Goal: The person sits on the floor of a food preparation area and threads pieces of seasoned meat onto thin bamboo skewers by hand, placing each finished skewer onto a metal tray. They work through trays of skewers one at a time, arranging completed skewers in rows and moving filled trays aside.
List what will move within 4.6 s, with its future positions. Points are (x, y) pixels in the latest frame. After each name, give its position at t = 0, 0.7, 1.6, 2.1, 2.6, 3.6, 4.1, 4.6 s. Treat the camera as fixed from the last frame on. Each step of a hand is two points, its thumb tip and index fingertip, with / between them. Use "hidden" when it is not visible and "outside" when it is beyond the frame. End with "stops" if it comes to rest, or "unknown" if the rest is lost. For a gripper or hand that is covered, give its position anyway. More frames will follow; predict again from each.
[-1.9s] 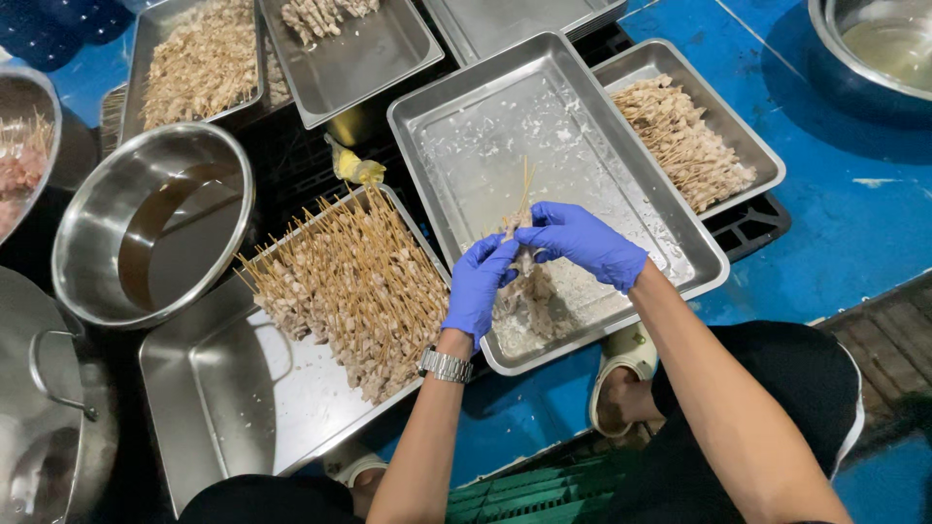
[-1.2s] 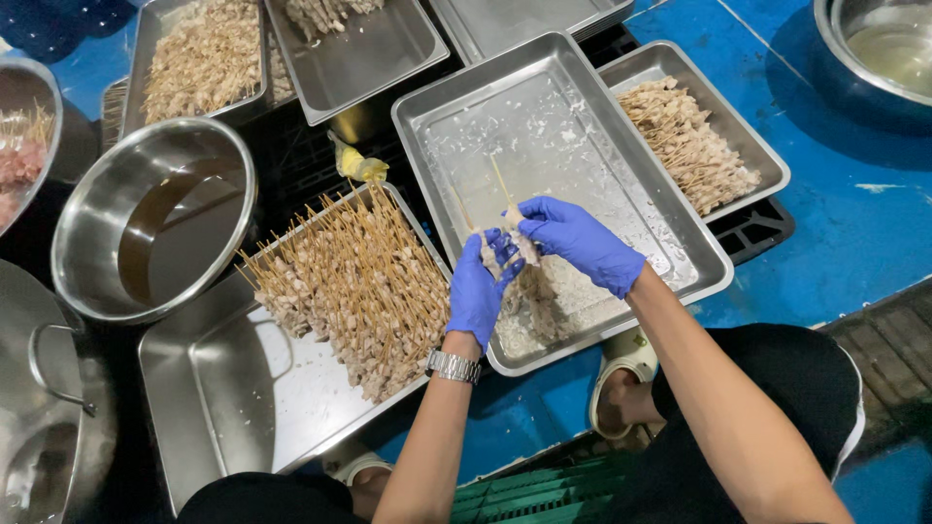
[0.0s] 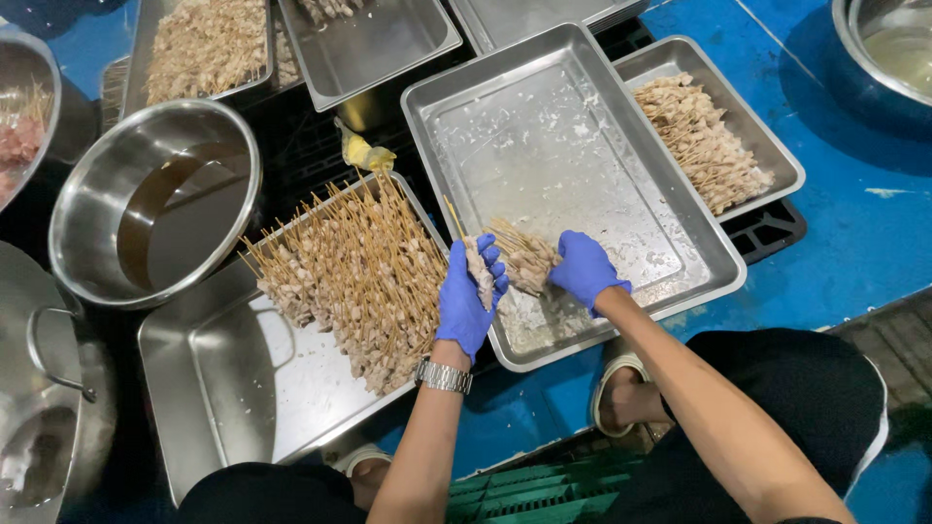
small bunch of meat skewers: (478, 269) (484, 273) (506, 281) (473, 241) (486, 242) (531, 226) (532, 224) (543, 236)
left hand: (459, 241)/(490, 241) (463, 243)/(494, 244) (497, 244)/(517, 250) (487, 227)/(486, 238) (492, 221)/(500, 230) (546, 242)/(532, 235) (551, 229)/(558, 220) (562, 247)/(553, 224)
right hand: (547, 268)/(558, 249) (551, 258)/(563, 253) (536, 274)/(549, 255) (528, 254)/(528, 236) (520, 237)/(514, 231) (547, 178)/(538, 189) (532, 191)/(523, 191) (548, 256)/(540, 211)

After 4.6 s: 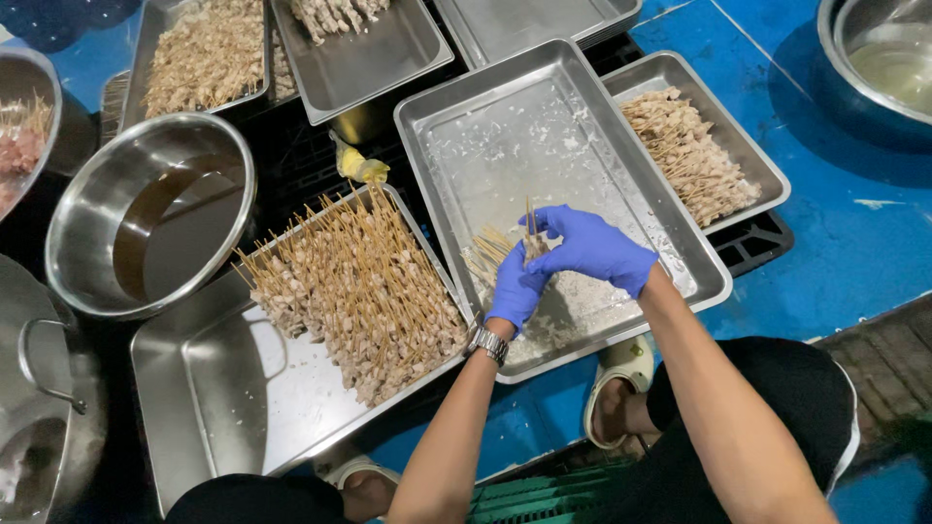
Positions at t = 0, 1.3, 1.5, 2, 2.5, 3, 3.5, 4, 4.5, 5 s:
small bunch of meat skewers: (533, 247) (524, 297) (524, 290) (529, 287) (519, 269) (369, 268) (287, 315) stops
left hand: (553, 258)/(544, 236) (540, 304)/(528, 282) (535, 299)/(522, 277) (537, 296)/(530, 276) (534, 267)/(523, 256) (352, 257)/(355, 252) (296, 298)/(295, 300) (300, 301)/(298, 303) (310, 311)/(283, 300) (324, 338)/(305, 335)
right hand: (537, 268)/(530, 223) (532, 296)/(531, 283) (531, 294)/(529, 278) (537, 283)/(534, 274) (522, 260)/(517, 247) (430, 240)/(425, 191) (431, 252)/(422, 215) (437, 263)/(433, 229) (438, 266)/(439, 238) (439, 267)/(440, 239)

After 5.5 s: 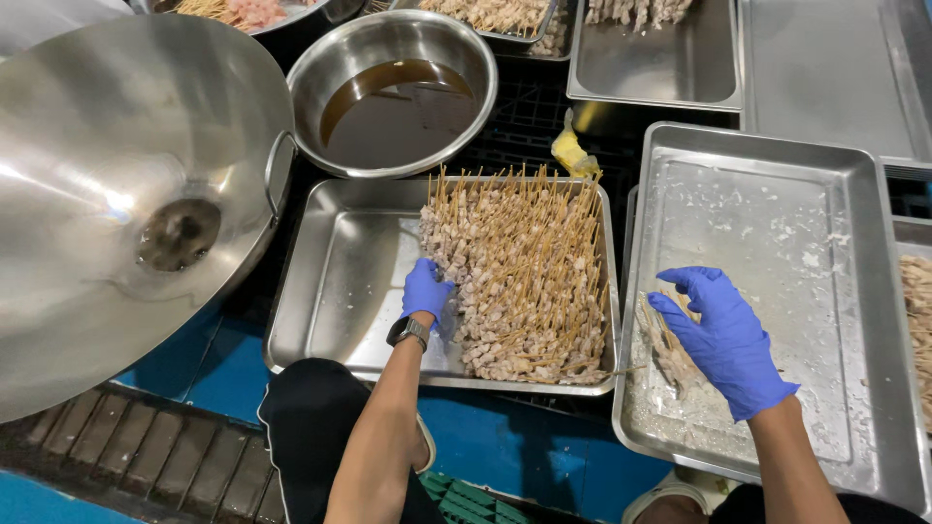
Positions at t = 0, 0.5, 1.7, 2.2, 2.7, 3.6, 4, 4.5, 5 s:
small bunch of meat skewers: hidden hidden (685, 301) (682, 307) (681, 312) (688, 320) (685, 303) (429, 247) (438, 273)
clump of pale meat skewers: (668, 349) (668, 349) (706, 319) (709, 331) (731, 330) (709, 363) stops
left hand: (454, 280)/(435, 264) (469, 270)/(451, 243) (674, 315)/(669, 297) (694, 315)/(695, 317) (675, 296)/(687, 298) (687, 303)/(691, 301) (692, 294)/(694, 307) (440, 250)/(442, 241) (459, 279)/(442, 261)
right hand: (654, 300)/(666, 277) (703, 329)/(723, 315) (731, 315)/(745, 317) (741, 320)/(744, 310) (765, 313)/(754, 314) (714, 324)/(699, 318) (714, 321)/(711, 299) (696, 317)/(704, 288) (668, 302)/(676, 278)

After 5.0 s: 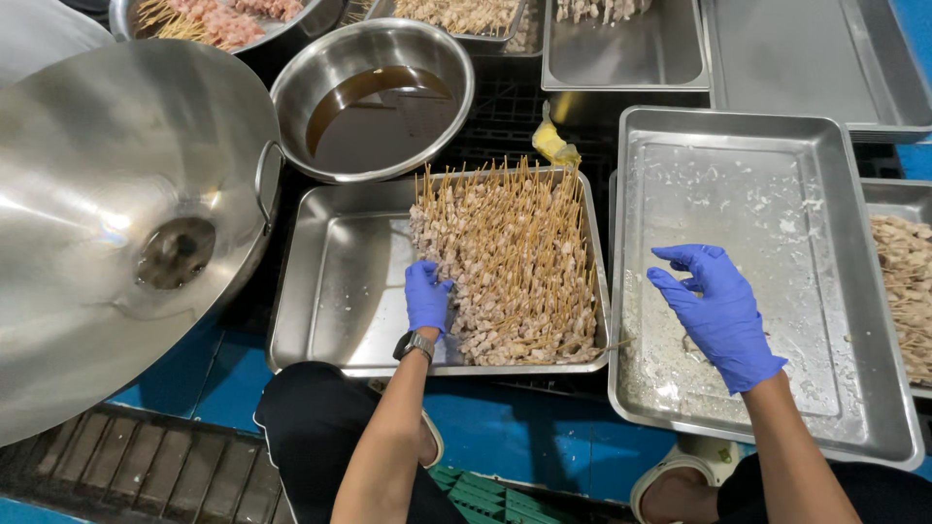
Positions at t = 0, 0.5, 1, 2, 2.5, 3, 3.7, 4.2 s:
clump of pale meat skewers: (692, 335) (692, 335) (704, 327) (712, 320) (719, 314) (717, 311) stops
left hand: (453, 275)/(435, 259) (449, 276)/(430, 263) (474, 246)/(460, 237) (711, 293)/(710, 283) (719, 310)/(713, 301) (717, 296)/(716, 301) (694, 271)/(704, 274) (725, 295)/(725, 292)
right hand: (652, 276)/(659, 252) (706, 280)/(720, 273) (713, 298)/(725, 290) (747, 303)/(749, 298) (778, 301)/(763, 289) (767, 288)/(754, 289) (792, 282)/(775, 276) (756, 300)/(745, 279)

